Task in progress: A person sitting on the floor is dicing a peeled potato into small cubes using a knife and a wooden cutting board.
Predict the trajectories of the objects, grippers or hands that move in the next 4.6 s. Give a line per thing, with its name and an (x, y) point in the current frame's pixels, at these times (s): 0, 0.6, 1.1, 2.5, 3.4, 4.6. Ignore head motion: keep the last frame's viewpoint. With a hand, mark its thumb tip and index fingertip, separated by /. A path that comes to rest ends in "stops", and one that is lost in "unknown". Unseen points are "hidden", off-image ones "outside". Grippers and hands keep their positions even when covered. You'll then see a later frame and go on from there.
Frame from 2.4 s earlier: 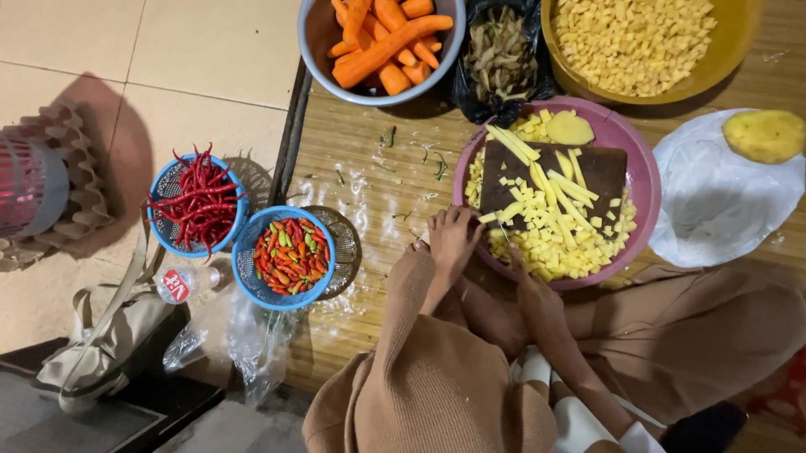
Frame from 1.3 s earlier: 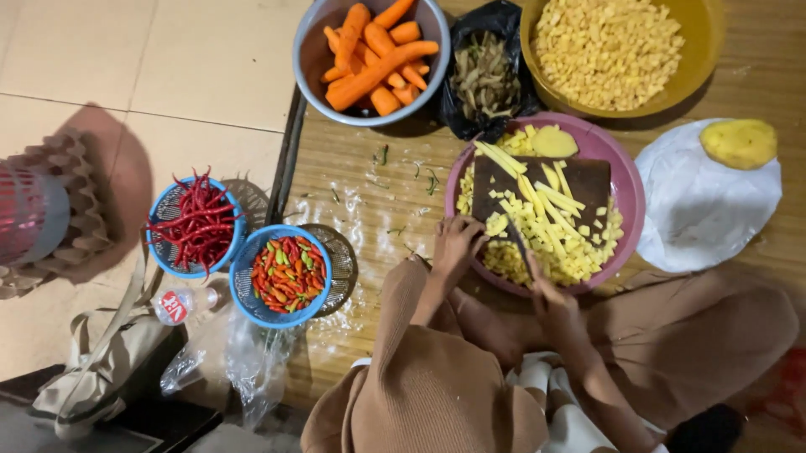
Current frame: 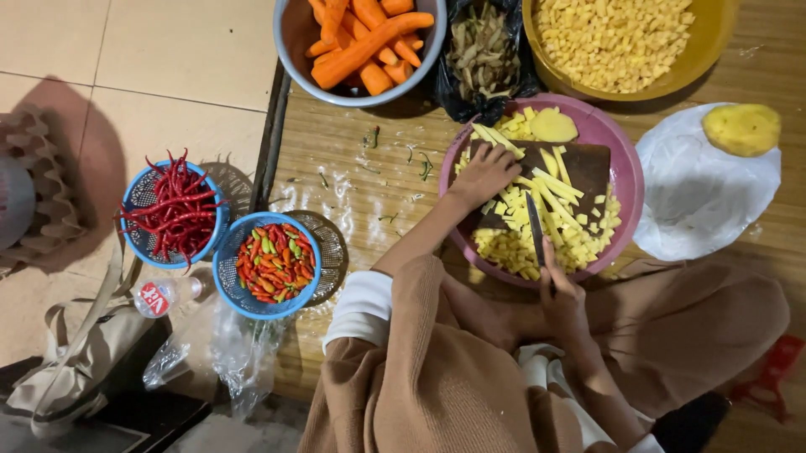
kitchen knife: (535, 233) (483, 228) (514, 198) (495, 225) (504, 223) (510, 233)
small bunch of potato strips: (509, 147) (502, 148) (493, 205) stops
left hand: (507, 178)/(510, 173) (490, 158)/(482, 148) (484, 217)/(475, 201) (475, 213)/(476, 207) (487, 212)/(475, 201) (483, 219)/(479, 209)
right hand: (542, 270)/(541, 239) (496, 275)/(491, 255) (525, 243)/(518, 208) (513, 268)/(499, 234) (521, 272)/(510, 233) (520, 279)/(514, 237)

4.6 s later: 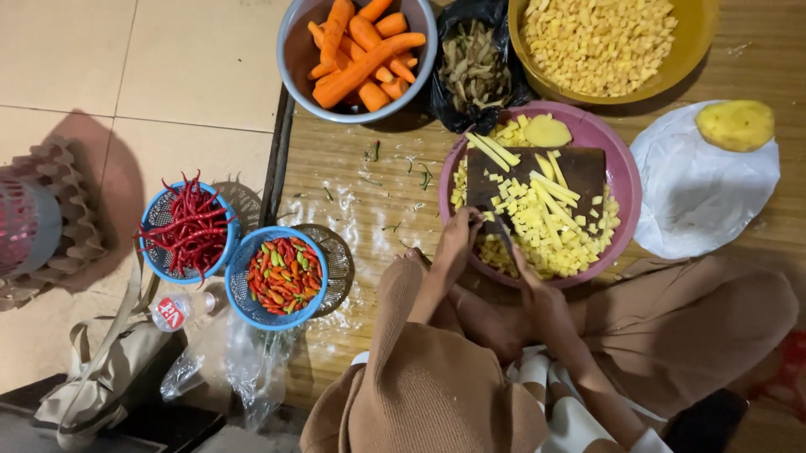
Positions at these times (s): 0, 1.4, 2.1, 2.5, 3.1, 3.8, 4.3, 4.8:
kitchen knife: (505, 238) (508, 210) (499, 214) (494, 214) (487, 219) (490, 221) stops
bunch of long potato strips: (492, 151) (472, 198) (478, 213) (477, 213) (472, 214) stops
left hand: (481, 225)/(477, 216) (459, 215)/(453, 197) (473, 226)/(464, 210) (476, 223)/(466, 211) (475, 219)/(467, 210) (478, 223)/(471, 211) (471, 220)/(458, 205) (466, 221)/(459, 209)
right hand: (517, 282)/(508, 241) (527, 250)/(518, 214) (519, 262)/(502, 221) (521, 268)/(500, 223) (517, 260)/(490, 233) (513, 263)/(497, 238) (514, 267)/(493, 238) (505, 268)/(480, 235)

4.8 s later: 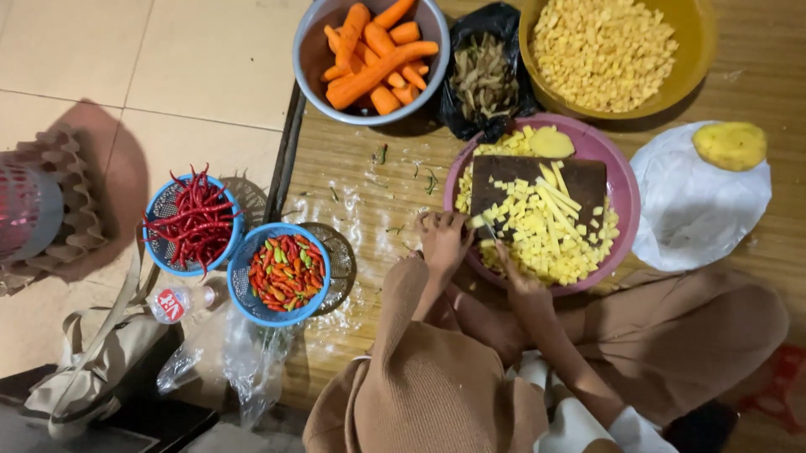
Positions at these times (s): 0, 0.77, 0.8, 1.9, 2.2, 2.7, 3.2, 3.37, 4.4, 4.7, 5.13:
kitchen knife: (492, 234) (486, 225) (488, 227) (523, 238) (502, 235) (516, 253) (617, 247) (620, 250) (497, 216) (522, 211) (514, 224)
bunch of long potato strips: (476, 221) (473, 223) (473, 222) (480, 225) (484, 226) (492, 233) hidden hidden hidden hidden hidden
bunch of potato strips: (558, 198) (558, 198) (558, 198) (558, 198) (558, 198) (558, 198) (558, 198) (555, 202) (468, 199) (502, 218) (499, 215)
left hand: (472, 229)/(465, 218) (469, 234)/(461, 222) (467, 234)/(459, 224) (486, 231)/(479, 222) (482, 237)/(473, 216) (488, 244)/(478, 228) (537, 224)/(539, 219) (552, 208)/(558, 199) (461, 210)/(457, 204) (492, 222)/(486, 217) (486, 225)/(486, 214)
right hand: (510, 276)/(487, 243) (509, 274)/(489, 234) (508, 270)/(485, 235) (537, 276)/(529, 242) (529, 288)/(513, 249) (527, 287)/(517, 252) (613, 287)/(625, 254) (614, 286)/(627, 251) (506, 254)/(503, 219) (529, 254)/(527, 213) (529, 272)/(515, 238)

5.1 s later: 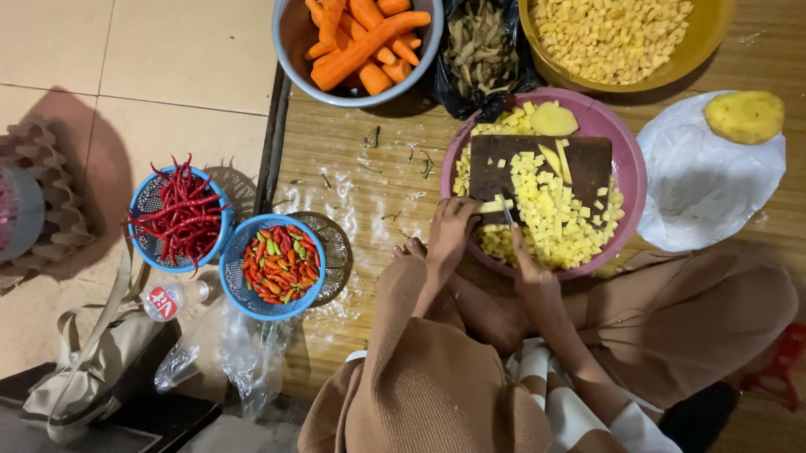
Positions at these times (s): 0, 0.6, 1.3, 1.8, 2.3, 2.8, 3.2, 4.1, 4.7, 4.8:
kitchen knife: (509, 215) (508, 211) (519, 217) (509, 216) (496, 214) (509, 215) (505, 219) (495, 220) stops
bunch of potato strips: (492, 206) (489, 205) (495, 212) (494, 214) (487, 211) (495, 206) (488, 209) (481, 214) stops
left hand: (479, 216)/(478, 205) (474, 217)/(473, 211) (489, 221)/(485, 212) (484, 222)/(486, 220) (487, 220)/(483, 218) (497, 218)/(490, 212) (483, 216)/(480, 207) (487, 225)/(478, 207) (478, 228)/(473, 227) (480, 225)/(475, 220)
right hand: (525, 264)/(510, 230) (527, 258)/(510, 226) (538, 265)/(520, 233) (528, 260)/(503, 229) (519, 255)/(492, 225) (523, 267)/(520, 231) (529, 265)/(503, 231) (515, 268)/(486, 232) (521, 273)/(494, 239) (515, 271)/(495, 235)

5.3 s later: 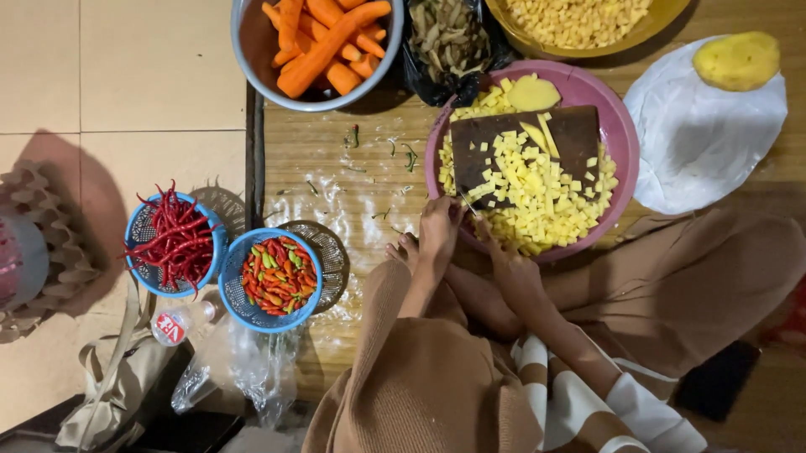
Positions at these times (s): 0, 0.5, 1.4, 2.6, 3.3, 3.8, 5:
kitchen knife: (472, 211) (535, 211) (542, 220) (486, 222) (482, 199) (470, 199) (535, 204)
tapered potato strip: (534, 136) (534, 136) (544, 135) (483, 115) (465, 189) (461, 193) hidden
long thin potato strip: (548, 137) (548, 137) (560, 135) (553, 119) stops
left hand: (466, 210)/(457, 205) (492, 205)/(491, 196) (529, 134)/(527, 127) (465, 126)/(475, 110) (452, 201)/(455, 200) (451, 203)/(451, 202) (489, 207)/(491, 191)
right hand: (503, 259)/(479, 226) (547, 249)/(545, 217) (553, 261)/(545, 227) (501, 266)/(490, 238) (506, 245)/(485, 211) (498, 250)/(475, 214) (546, 245)/(538, 238)

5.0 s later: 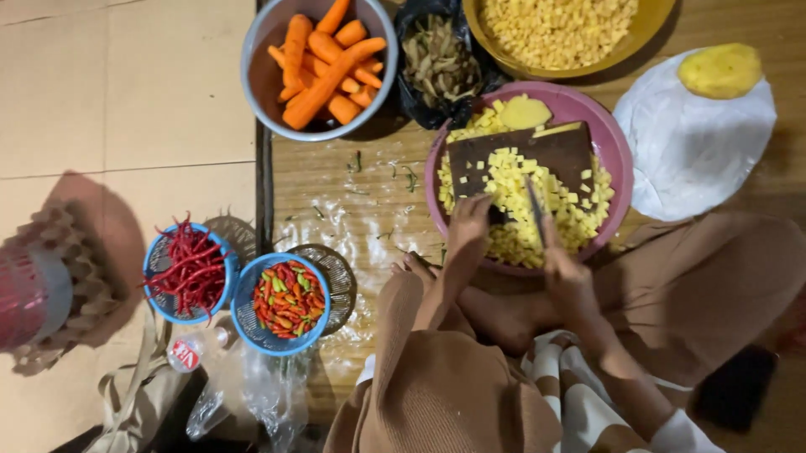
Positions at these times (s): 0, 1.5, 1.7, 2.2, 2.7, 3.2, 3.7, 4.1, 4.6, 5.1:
kitchen knife: (536, 211) (485, 204) (494, 195) (492, 209) (479, 215) (480, 215) (473, 217) (470, 217) (575, 212) (551, 221)
long thin potato strip: (557, 130) (557, 130) (557, 130) (557, 130) (557, 130) (557, 130) (557, 130) (557, 130) (557, 130) (540, 137)
slender potato strip: hidden (451, 192) (463, 206) (466, 206) (459, 210) (462, 207) (458, 208) (455, 211) hidden hidden
left hand: (492, 217)/(493, 202) (428, 212)/(424, 210) (447, 223)/(441, 219) (445, 219)/(445, 215) (446, 217)/(445, 213) (452, 211)/(453, 207) (451, 210)/(451, 209) (453, 212)/(453, 211) (523, 141)/(521, 130) (519, 145)/(529, 137)
right hand: (550, 252)/(542, 244) (482, 242)/(488, 206) (513, 242)/(500, 204) (522, 260)/(498, 220) (508, 259)/(483, 232) (501, 257)/(483, 229) (492, 266)/(480, 230) (497, 269)/(480, 225) (578, 252)/(587, 212) (557, 259)/(555, 223)

